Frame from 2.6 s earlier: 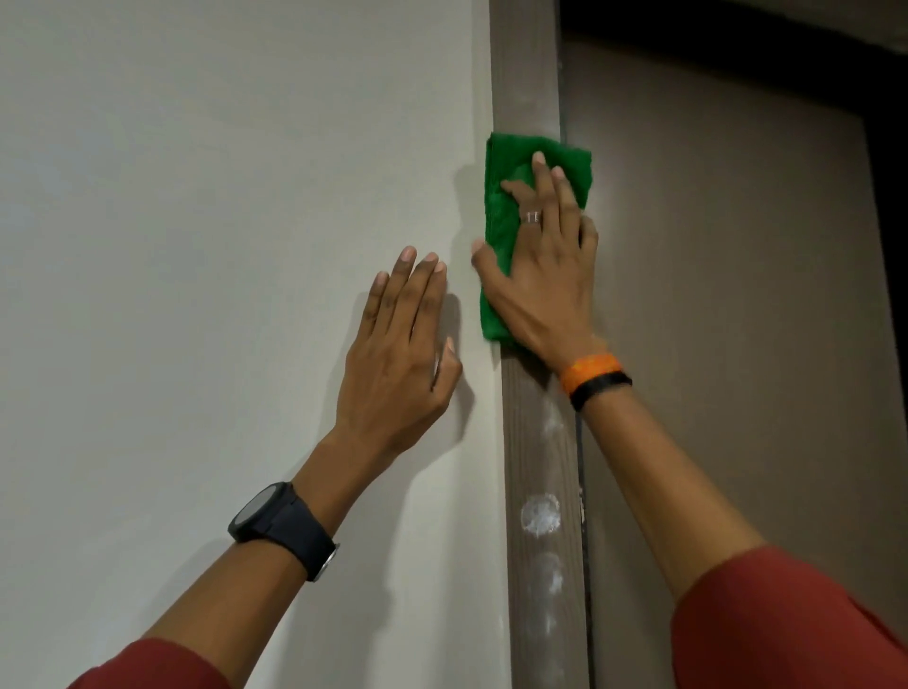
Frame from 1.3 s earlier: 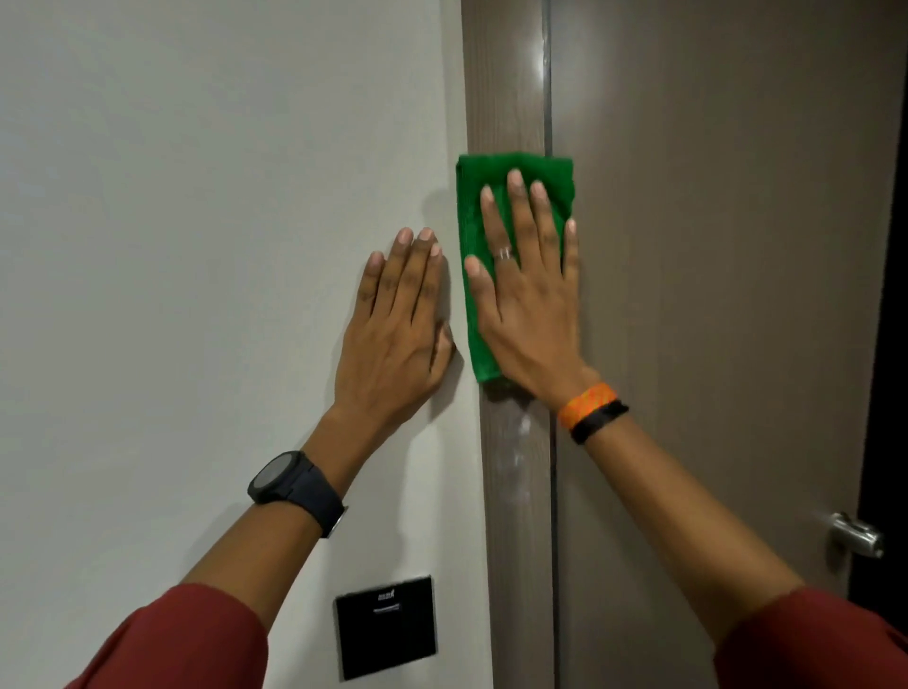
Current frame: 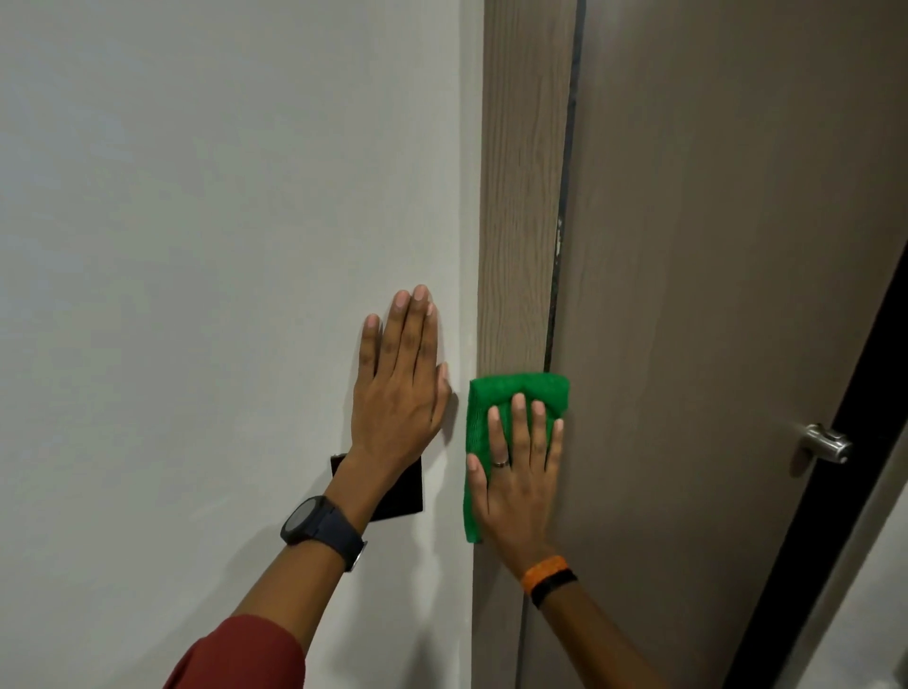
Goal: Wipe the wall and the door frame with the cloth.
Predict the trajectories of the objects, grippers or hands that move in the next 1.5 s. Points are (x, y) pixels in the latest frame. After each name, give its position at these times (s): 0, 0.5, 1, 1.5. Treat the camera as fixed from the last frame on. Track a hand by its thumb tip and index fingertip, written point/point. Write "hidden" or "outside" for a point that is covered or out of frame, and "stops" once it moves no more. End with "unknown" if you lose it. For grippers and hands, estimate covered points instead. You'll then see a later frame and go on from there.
green cloth: (515, 455) (517, 355) (507, 571) outside
left hand: (433, 357)/(420, 299) (435, 360)/(422, 301) (414, 528)/(402, 468) outside
right hand: (475, 450)/(504, 405) (487, 351)/(508, 306) (508, 584)/(498, 534) outside

